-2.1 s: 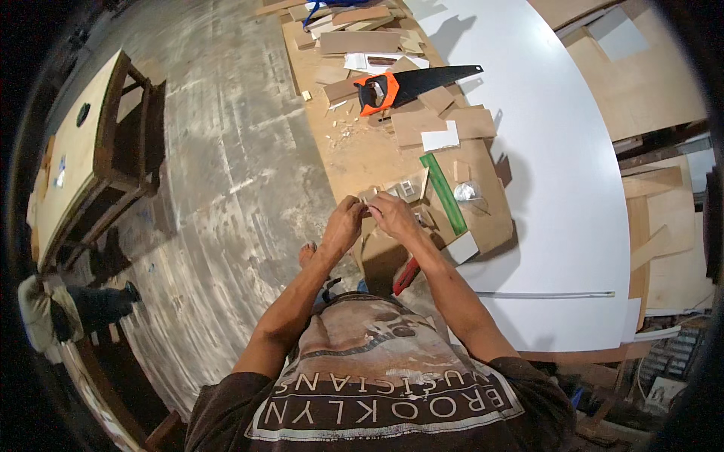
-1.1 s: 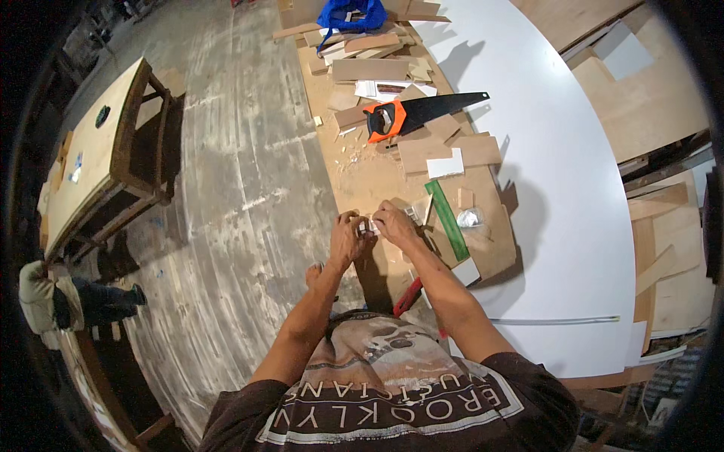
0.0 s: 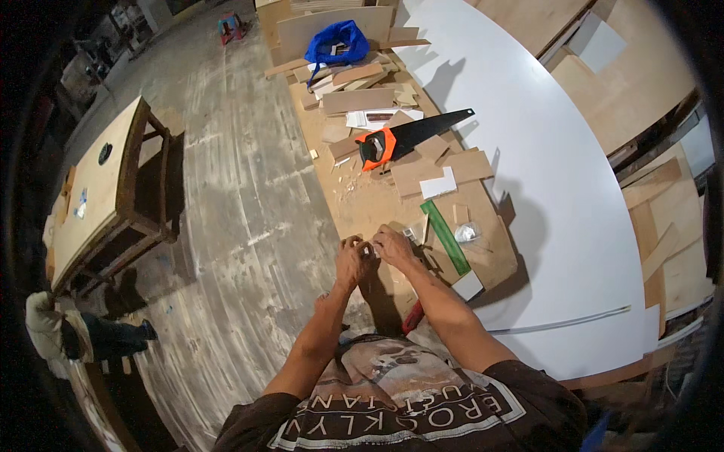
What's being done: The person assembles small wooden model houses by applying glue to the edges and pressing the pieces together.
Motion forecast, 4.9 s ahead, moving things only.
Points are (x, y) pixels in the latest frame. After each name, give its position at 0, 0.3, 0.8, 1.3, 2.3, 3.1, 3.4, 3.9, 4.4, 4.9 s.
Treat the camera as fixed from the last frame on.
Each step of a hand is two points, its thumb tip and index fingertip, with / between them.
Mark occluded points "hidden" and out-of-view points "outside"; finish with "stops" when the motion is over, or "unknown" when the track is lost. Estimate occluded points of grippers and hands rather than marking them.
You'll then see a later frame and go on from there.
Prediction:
right hand: (376, 243)/(376, 242) (377, 245)/(376, 241) (379, 253)/(378, 250) (378, 253)/(377, 250) (379, 244)/(378, 242) (384, 241)/(382, 238) (376, 248)/(374, 241) (375, 247)/(375, 239) (374, 248)/(375, 239) (393, 244)/(393, 240)

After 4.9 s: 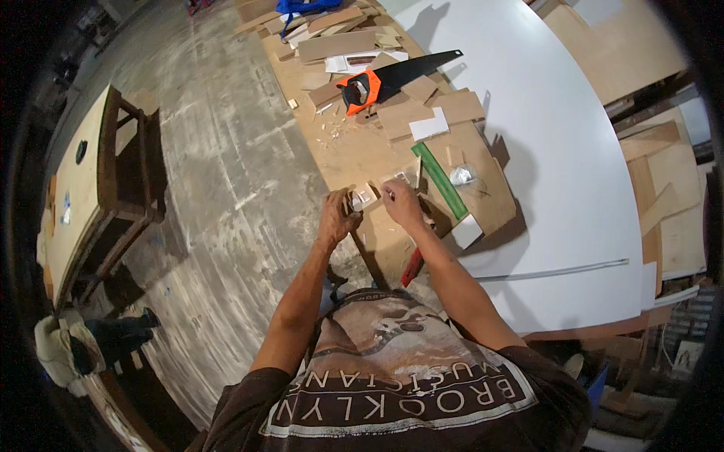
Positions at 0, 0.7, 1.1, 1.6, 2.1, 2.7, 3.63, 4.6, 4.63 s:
left hand: (359, 216)/(348, 188) (357, 198)/(352, 199) (356, 199)/(352, 200) (355, 198)/(350, 199) (357, 196)/(351, 197) stops
right hand: (385, 192)/(385, 187) (377, 202)/(377, 203) (376, 202)/(378, 203) (374, 201)/(376, 201) (375, 199)/(377, 199) (377, 200)/(377, 202) (375, 196)/(376, 202) (373, 201)/(377, 203) (373, 201)/(377, 203)

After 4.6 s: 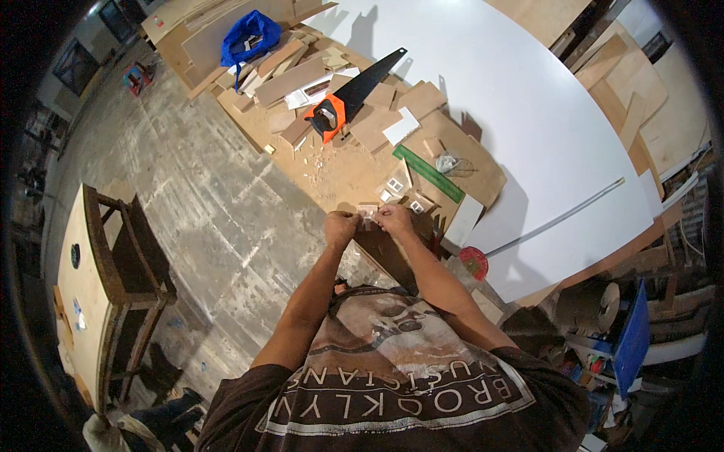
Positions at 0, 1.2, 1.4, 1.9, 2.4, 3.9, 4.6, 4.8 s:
tiny white trim strip: hidden hidden hidden hidden hidden (402, 232) (373, 225) (370, 231)
left hand: (361, 213)/(353, 219) (359, 218)/(358, 209) (345, 216)/(345, 214) (329, 229)/(328, 235) (377, 254)/(376, 246) (407, 236)/(397, 229) (385, 226)/(373, 220) (379, 233)/(366, 227)
right hand: (372, 215)/(377, 215) (376, 214)/(377, 210) (380, 210)/(380, 210) (415, 220)/(414, 220) (427, 251)/(428, 248) (413, 216)/(411, 213) (439, 165)/(438, 161) (442, 164)/(442, 158)

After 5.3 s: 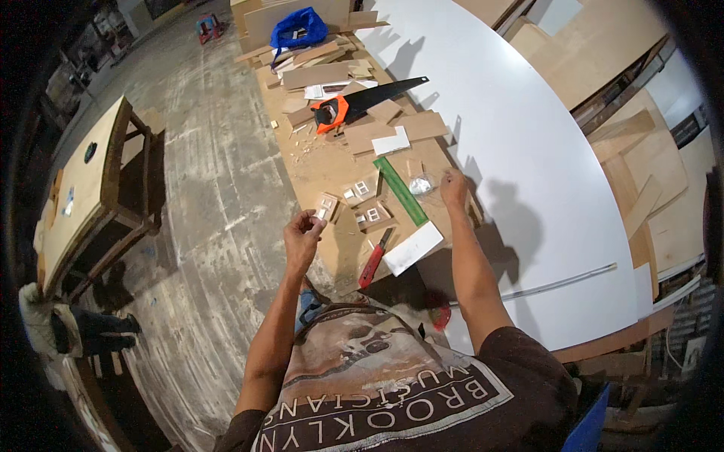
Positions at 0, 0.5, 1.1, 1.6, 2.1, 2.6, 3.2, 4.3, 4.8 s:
tiny white trim strip: (316, 220) (312, 222) (311, 216) (324, 204) (323, 216) (317, 226) (317, 225) (321, 224) (325, 227)
thin wooden glue applicator stick: (436, 181) (426, 180) (428, 178) (375, 200) (343, 207) (334, 215) (334, 225) (340, 221) (345, 218)
left hand: (322, 220)/(316, 212) (318, 225)/(312, 217) (319, 217)/(312, 207) (326, 211)/(321, 194) (327, 228)/(322, 206) (321, 240)/(317, 215) (320, 237)/(314, 214) (323, 236)/(317, 214) (328, 241)/(322, 217)
right hand: (443, 176)/(443, 169) (431, 178)/(432, 179) (436, 173)/(437, 174) (393, 205)/(389, 198) (360, 209)/(357, 205) (351, 217)/(349, 211) (353, 226)/(351, 222) (357, 218)/(355, 220) (362, 215)/(359, 218)

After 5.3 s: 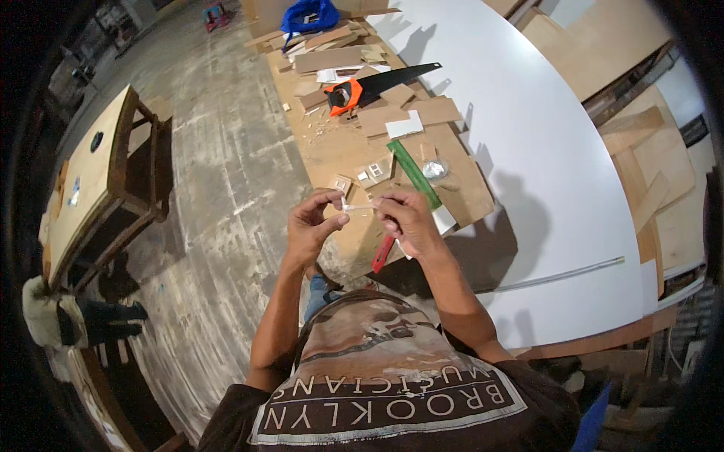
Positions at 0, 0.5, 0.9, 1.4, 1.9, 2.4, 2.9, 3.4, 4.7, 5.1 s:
tiny white trim strip: (344, 206) (322, 214) (321, 214) (339, 201) (332, 204) (327, 192) (330, 214) (357, 185) (349, 190) (349, 190)
thin wooden glue applicator stick: (360, 207) (443, 164) (438, 165) hidden hidden hidden hidden hidden hidden hidden
left hand: (346, 219)/(341, 196) (325, 223)/(318, 208) (323, 217)/(316, 212) (347, 202)/(344, 206) (330, 207)/(329, 206) (317, 199)/(315, 190) (321, 216)/(322, 210) (326, 212)/(325, 194) (330, 203)/(340, 188) (332, 202)/(341, 190)
right hand: (382, 202)/(380, 209) (452, 161)/(453, 163) (440, 168)/(442, 163) (350, 210)/(342, 198) (339, 210)/(337, 201) (337, 195)/(339, 192) (338, 218)/(339, 213) (356, 187)/(359, 185) (352, 189)/(353, 185) (352, 190)/(352, 186)

